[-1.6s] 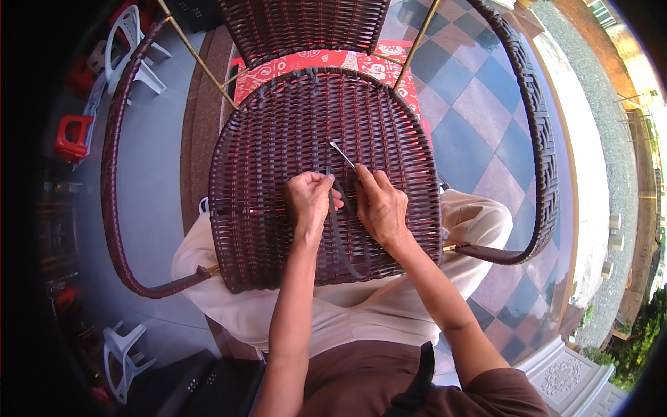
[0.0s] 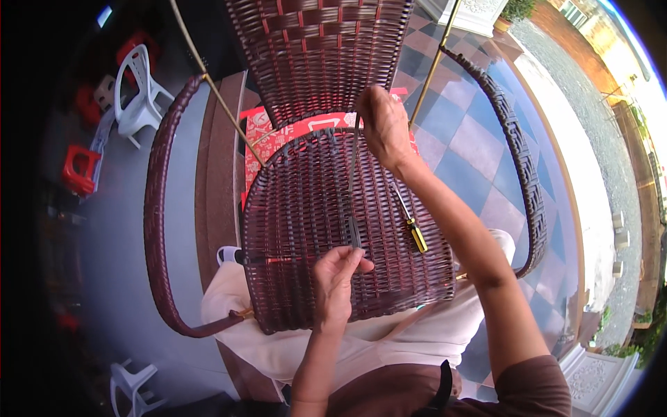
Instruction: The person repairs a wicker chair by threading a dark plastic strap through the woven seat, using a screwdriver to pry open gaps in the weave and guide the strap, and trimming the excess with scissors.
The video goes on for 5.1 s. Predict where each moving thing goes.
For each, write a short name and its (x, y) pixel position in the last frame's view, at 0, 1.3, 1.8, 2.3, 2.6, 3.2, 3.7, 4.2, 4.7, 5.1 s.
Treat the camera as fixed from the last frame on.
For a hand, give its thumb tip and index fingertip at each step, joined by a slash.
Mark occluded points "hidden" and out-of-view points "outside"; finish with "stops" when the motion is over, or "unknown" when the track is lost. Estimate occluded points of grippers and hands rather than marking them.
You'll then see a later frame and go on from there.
yellow and black screwdriver: (410, 221) (410, 221) (410, 221) (410, 221) (410, 221) (410, 221) (410, 221) (410, 221) (405, 209) (389, 211)
dark gray plastic strap: (352, 198) (348, 133) (345, 127) (346, 119) (325, 46) (289, 269) (349, 242) (346, 256) (349, 211) (347, 212)
left hand: (358, 251)/(361, 254) (343, 203)/(339, 205) (342, 178)/(339, 180) (343, 130)/(353, 130) (308, 64)/(333, 62) (236, 231)/(260, 227) (331, 186)/(336, 191) (349, 185)/(353, 193) (350, 195)/(354, 204) (346, 196)/(352, 205)
right hand: (365, 105)/(369, 104) outside outside outside outside (339, 240)/(338, 228) (338, 291)/(338, 284) (339, 305)/(338, 293) (400, 223)/(405, 198) (392, 219)/(388, 201)

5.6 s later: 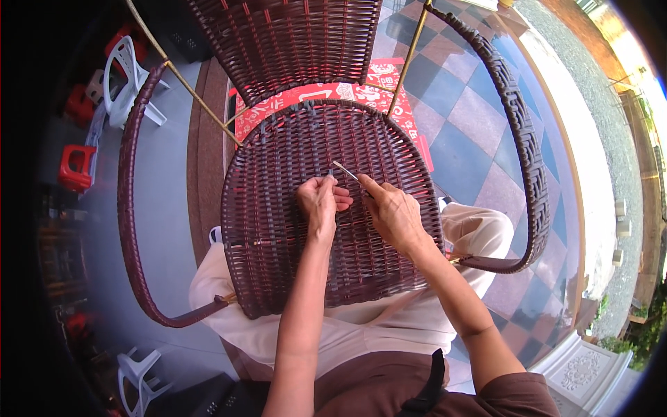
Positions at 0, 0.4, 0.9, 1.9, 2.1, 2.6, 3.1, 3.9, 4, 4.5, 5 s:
dark gray plastic strap: (330, 188) (331, 188) (331, 187) (330, 220) (335, 182) (333, 179) (352, 212) (335, 186) (334, 183) (332, 179) (340, 221)
left hand: (328, 174)/(336, 183) (328, 174)/(337, 184) (329, 174)/(336, 183) (329, 173)/(335, 182) (334, 169)/(339, 180) (332, 165)/(338, 178) (335, 168)/(342, 176) (334, 168)/(329, 169) (334, 170)/(329, 173) stops
right hand: (371, 198)/(365, 178) (369, 200)/(361, 180) (363, 204)/(360, 186) (364, 211)/(358, 183) (369, 208)/(363, 183) (367, 206)/(361, 184) (367, 202)/(364, 182) (367, 203)/(362, 184) (364, 205)/(360, 186) (364, 205)/(363, 188) (367, 189)/(367, 185)

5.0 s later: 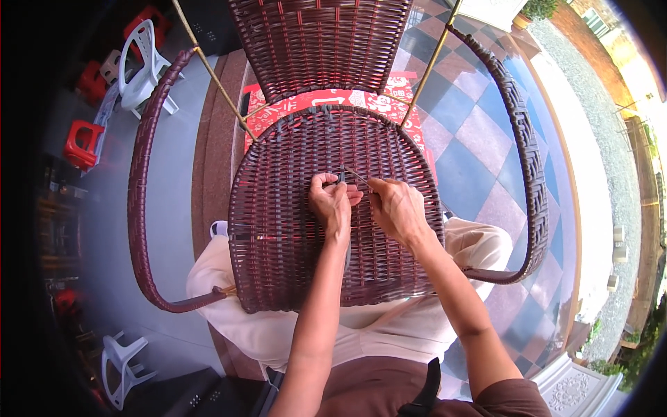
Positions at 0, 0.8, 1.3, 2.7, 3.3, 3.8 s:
yellow and black screwdriver: (373, 187) (366, 191) (367, 190) (404, 219) stops
dark gray plastic strap: (346, 224) (344, 184) (341, 182) (326, 213) stops
left hand: (343, 183)/(335, 177) (344, 182)/(342, 169) (342, 182)/(343, 165) (231, 227)/(242, 228) stops
right hand: (376, 195)/(377, 191) (370, 204)/(369, 189) (370, 202)/(370, 186) (407, 228)/(408, 213) stops

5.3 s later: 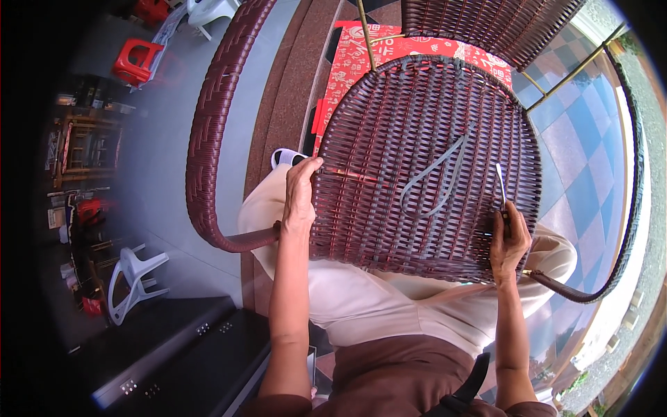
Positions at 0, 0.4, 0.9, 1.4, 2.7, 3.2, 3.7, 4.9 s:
left hand: (317, 160)/(327, 161) (319, 162)/(329, 160) (318, 151)/(331, 153) (313, 160)/(327, 164) (313, 179)/(323, 179) (316, 181)/(326, 183) (320, 147)/(330, 150) (341, 104)/(349, 110)

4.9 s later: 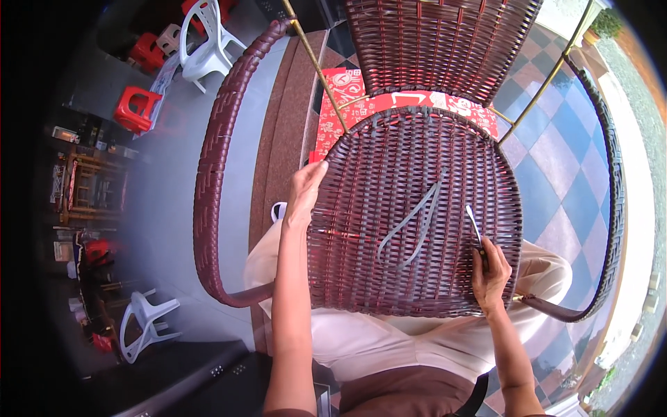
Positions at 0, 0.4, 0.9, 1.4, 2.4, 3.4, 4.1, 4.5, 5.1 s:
yellow and black screwdriver: (480, 241) (479, 240) (487, 240) (372, 183) hidden hidden (389, 200) (407, 236) (398, 290)
right hand: (479, 251)/(484, 237) (478, 250)/(483, 238) (483, 250)/(489, 233) (379, 189)/(368, 178) (345, 170)/(350, 168) (353, 182)/(356, 174) (395, 203)/(385, 196) (414, 225)/(389, 225) (398, 298)/(389, 285)

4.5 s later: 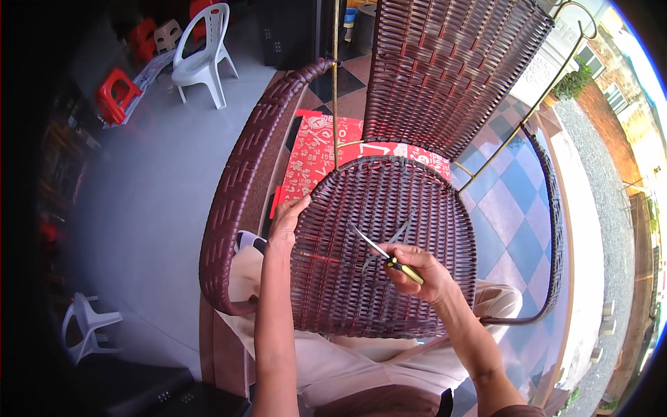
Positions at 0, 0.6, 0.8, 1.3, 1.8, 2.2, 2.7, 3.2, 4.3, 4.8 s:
yellow and black screwdriver: (390, 259) (376, 309) (367, 291) (342, 223) hidden hidden hidden (401, 245) (446, 254) (445, 255)
dark gray plastic strap: (390, 244) (390, 244) (390, 244) (390, 244) (390, 244) (390, 244) (390, 244) (390, 244) (390, 244) (408, 228)
left hand: (307, 196)/(314, 200) (298, 194)/(309, 201) (298, 198)/(303, 211) (304, 203)/(311, 206) (305, 204)/(308, 209) (304, 204)/(307, 209) (303, 204)/(305, 211) (298, 203)/(302, 208) (392, 210)/(388, 209) (401, 224)/(390, 225)
right hand: (397, 248)/(374, 249) (378, 316)/(367, 305) (377, 305)/(365, 286) (346, 230)/(342, 223) (352, 223)/(337, 220) (340, 223)/(340, 222) (325, 220)/(326, 216) (403, 251)/(391, 237) (446, 273)/(452, 252) (445, 272)/(450, 253)

